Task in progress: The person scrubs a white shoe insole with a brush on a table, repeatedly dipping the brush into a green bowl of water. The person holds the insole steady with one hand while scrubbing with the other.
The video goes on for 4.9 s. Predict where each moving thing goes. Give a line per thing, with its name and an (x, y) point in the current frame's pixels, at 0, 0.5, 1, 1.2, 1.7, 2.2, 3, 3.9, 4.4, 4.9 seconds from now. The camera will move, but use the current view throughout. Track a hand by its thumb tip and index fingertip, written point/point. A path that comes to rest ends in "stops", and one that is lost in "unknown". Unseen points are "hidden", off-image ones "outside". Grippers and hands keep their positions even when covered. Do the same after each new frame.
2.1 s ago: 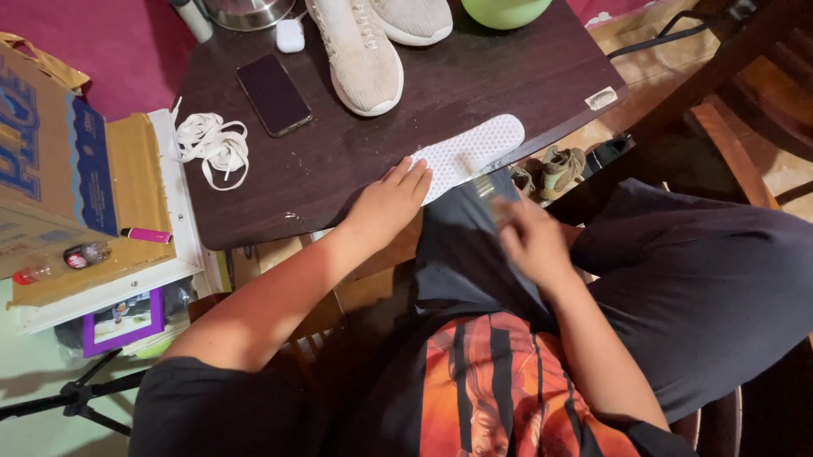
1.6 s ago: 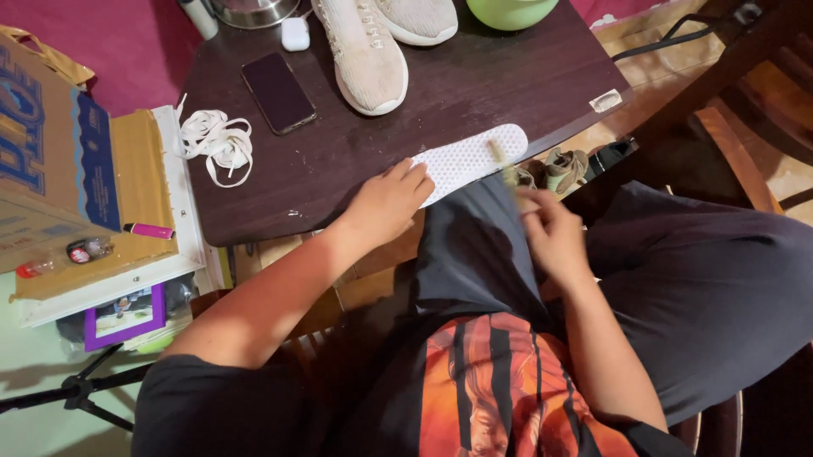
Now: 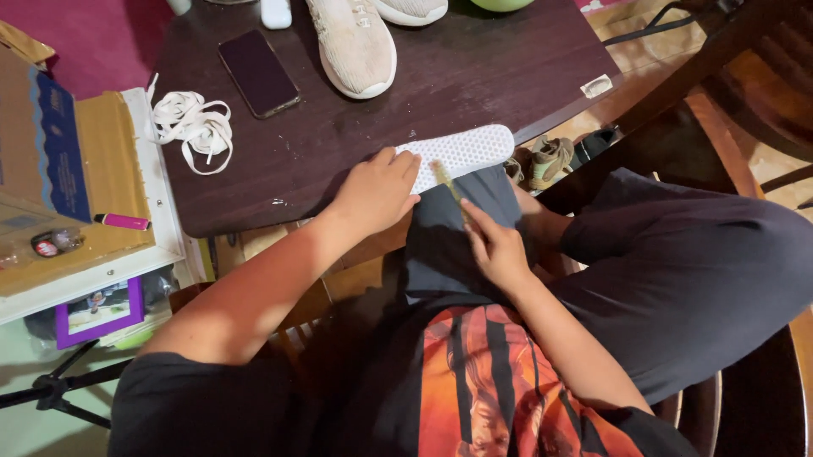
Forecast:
yellow toothbrush: (453, 192) (494, 173) (502, 170) (474, 182) (520, 162) (439, 202) (514, 159) (488, 162) (467, 156) (476, 172)
right hand: (467, 229)/(461, 204) (495, 211)/(494, 186) (504, 208)/(506, 185) (479, 217)/(475, 192) (518, 204)/(522, 173) (459, 238)/(449, 217) (517, 205)/(517, 175) (506, 191)/(496, 168) (478, 189)/(474, 166) (487, 204)/(481, 179)

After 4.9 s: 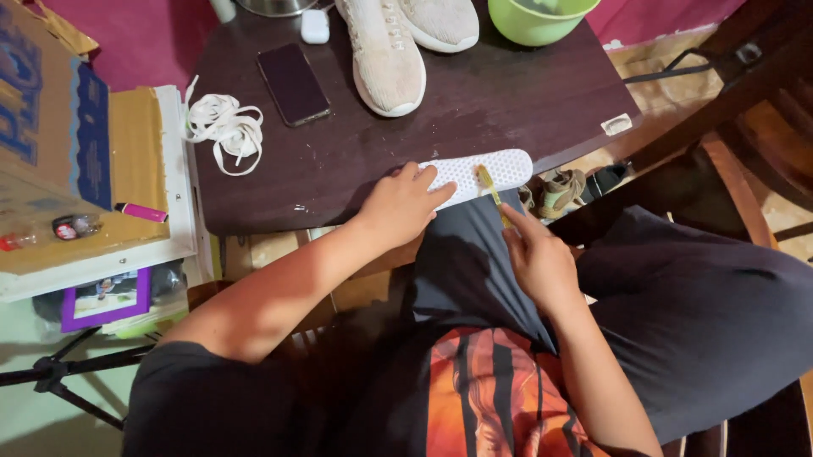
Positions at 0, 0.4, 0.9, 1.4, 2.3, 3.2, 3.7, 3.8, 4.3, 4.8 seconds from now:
yellow toothbrush: (497, 199) (489, 202) (522, 197) (487, 171) (507, 209) hidden hidden hidden (494, 205) (518, 193)
right hand: (506, 231)/(501, 206) (502, 244)/(497, 212) (527, 237)/(535, 208) (496, 207)/(491, 188) (523, 245)/(520, 219) unknown

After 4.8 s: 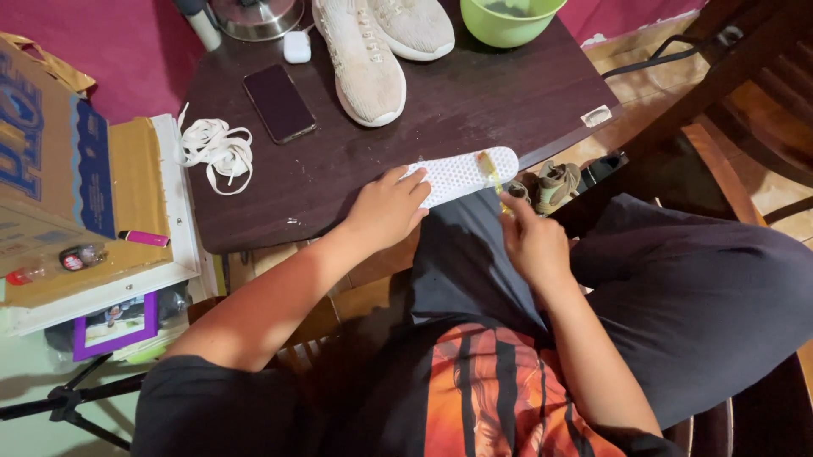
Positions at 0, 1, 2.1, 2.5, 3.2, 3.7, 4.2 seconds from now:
yellow toothbrush: (498, 188) (482, 196) (482, 194) (481, 193) (452, 211) (488, 193) (508, 180)
left hand: (426, 211)/(427, 187) (299, 133)/(272, 112) (299, 145)/(273, 108) (326, 140)/(295, 106) (424, 220)/(423, 199) (418, 221)/(431, 195) (416, 220)/(425, 197)
right hand: (496, 225)/(494, 206) (491, 231)/(489, 210) (491, 231)/(492, 211) (492, 230)/(491, 209) (477, 239)/(470, 217) (499, 232)/(490, 208) (509, 224)/(505, 202)

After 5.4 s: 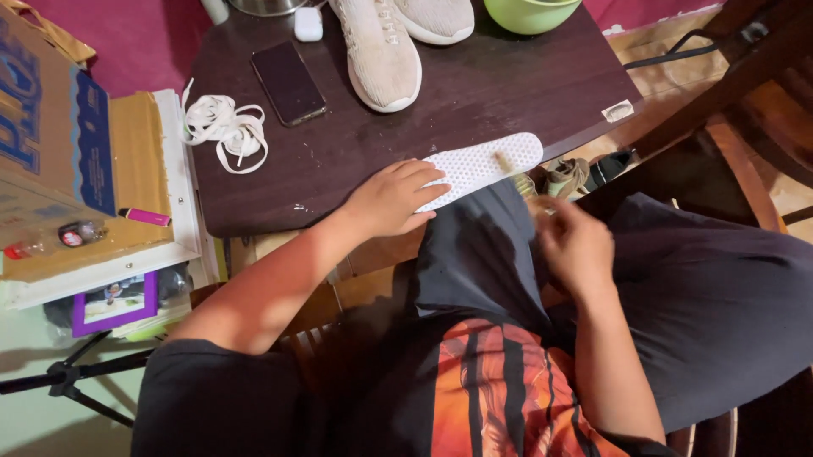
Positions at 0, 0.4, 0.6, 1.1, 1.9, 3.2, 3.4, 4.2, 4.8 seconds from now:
yellow toothbrush: (523, 184) (545, 169) (479, 180) (532, 150) (537, 130) (544, 156) (497, 171) (539, 169) (530, 150)
white shoe insole: (471, 169) (472, 170) (472, 168) (473, 173) (472, 143) (474, 164) (473, 165) (472, 163) (468, 154)
left hand: (436, 214)/(445, 188) (439, 215)/(445, 190) (440, 212)/(445, 189) (438, 212)/(448, 190) (437, 164)/(443, 161) (441, 205)/(448, 179) (441, 206)/(450, 178) (432, 203)/(447, 182) (422, 201)/(446, 178)
right hand: (540, 221)/(538, 202) (533, 206)/(535, 183) (507, 203)/(493, 179) (561, 161)/(552, 153) (554, 124)/(552, 131) (565, 166)/(575, 164) (546, 175)/(548, 173) (574, 170)/(583, 180) (552, 157)/(561, 163)

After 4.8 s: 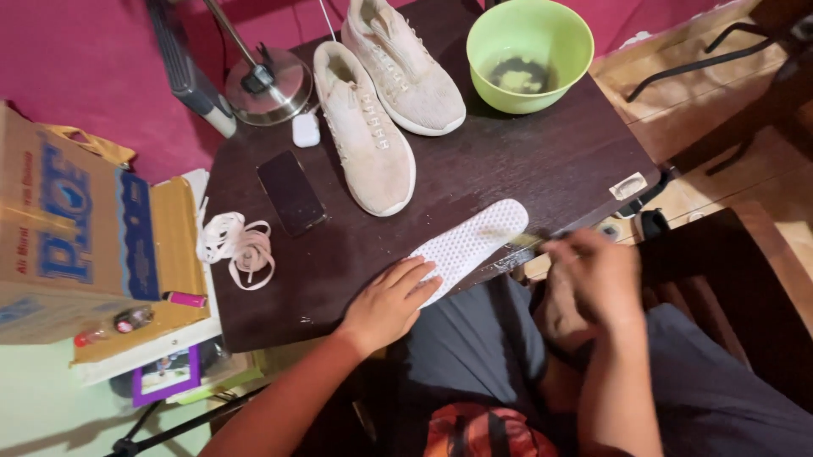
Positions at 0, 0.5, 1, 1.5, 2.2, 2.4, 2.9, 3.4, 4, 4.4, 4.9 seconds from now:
yellow toothbrush: (523, 240) (534, 236) (511, 236) (461, 283) (514, 258) (469, 280) (518, 252) (459, 283) (495, 240) (464, 246) (483, 246)
white shoe insole: (460, 250) (460, 254) (458, 251) (465, 261) (459, 262) (460, 262) (460, 262) (462, 263) (445, 273) (445, 278) (452, 275)
left hand: (417, 302)/(437, 282) (421, 298)/(438, 284) (423, 296)/(439, 279) (423, 299)/(443, 284) (422, 301)/(442, 285) (424, 302)/(442, 283) (423, 305)/(442, 284) (431, 313)/(442, 284) (434, 306)/(444, 284) (445, 339)/(454, 286) (446, 340)/(456, 285)
right hand: (545, 250)/(557, 253) (557, 250)/(566, 251) (532, 274)/(523, 254) (503, 311)/(484, 285) (533, 304)/(518, 276) (497, 312)/(487, 292) (530, 296)/(516, 269) (506, 296)/(487, 282) (528, 247)/(515, 239) (508, 252)/(494, 247) (514, 258)/(496, 249)

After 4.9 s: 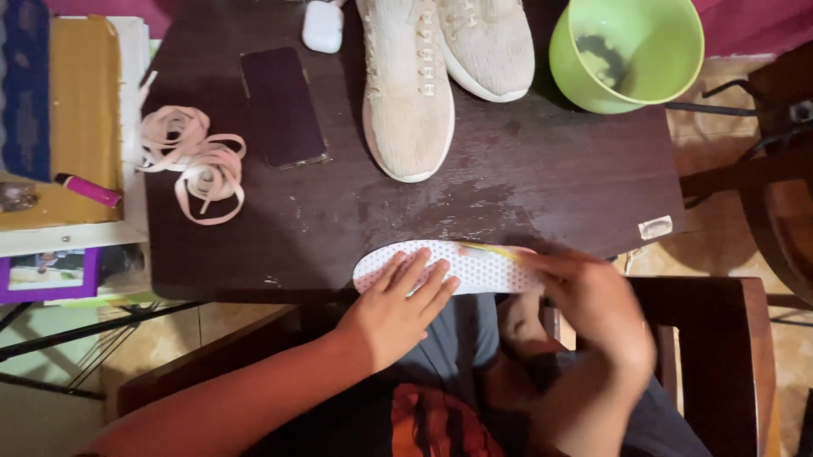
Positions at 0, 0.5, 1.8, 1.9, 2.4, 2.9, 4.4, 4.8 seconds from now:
yellow toothbrush: (499, 253) (493, 251) (547, 280) (527, 278) (482, 286) (572, 279) (547, 290) (472, 303)
white shoe insole: (447, 268) (446, 262) (449, 267) (448, 266) (450, 269) (454, 266) (466, 263) (473, 264)
left hand: (419, 333)/(451, 282) (420, 327)/(450, 276) (419, 292)/(437, 255) (419, 293)/(438, 258) (420, 296)/(433, 272) (416, 300)/(437, 270) (411, 311)/(439, 274) (411, 309)/(446, 279)
right hand: (532, 279)/(513, 260) (516, 278)/(506, 266) (559, 295)/(561, 284) (538, 298)/(538, 280) (516, 298)/(514, 285) (591, 297)/(590, 284) (537, 336)/(545, 315) (495, 346)/(494, 319)

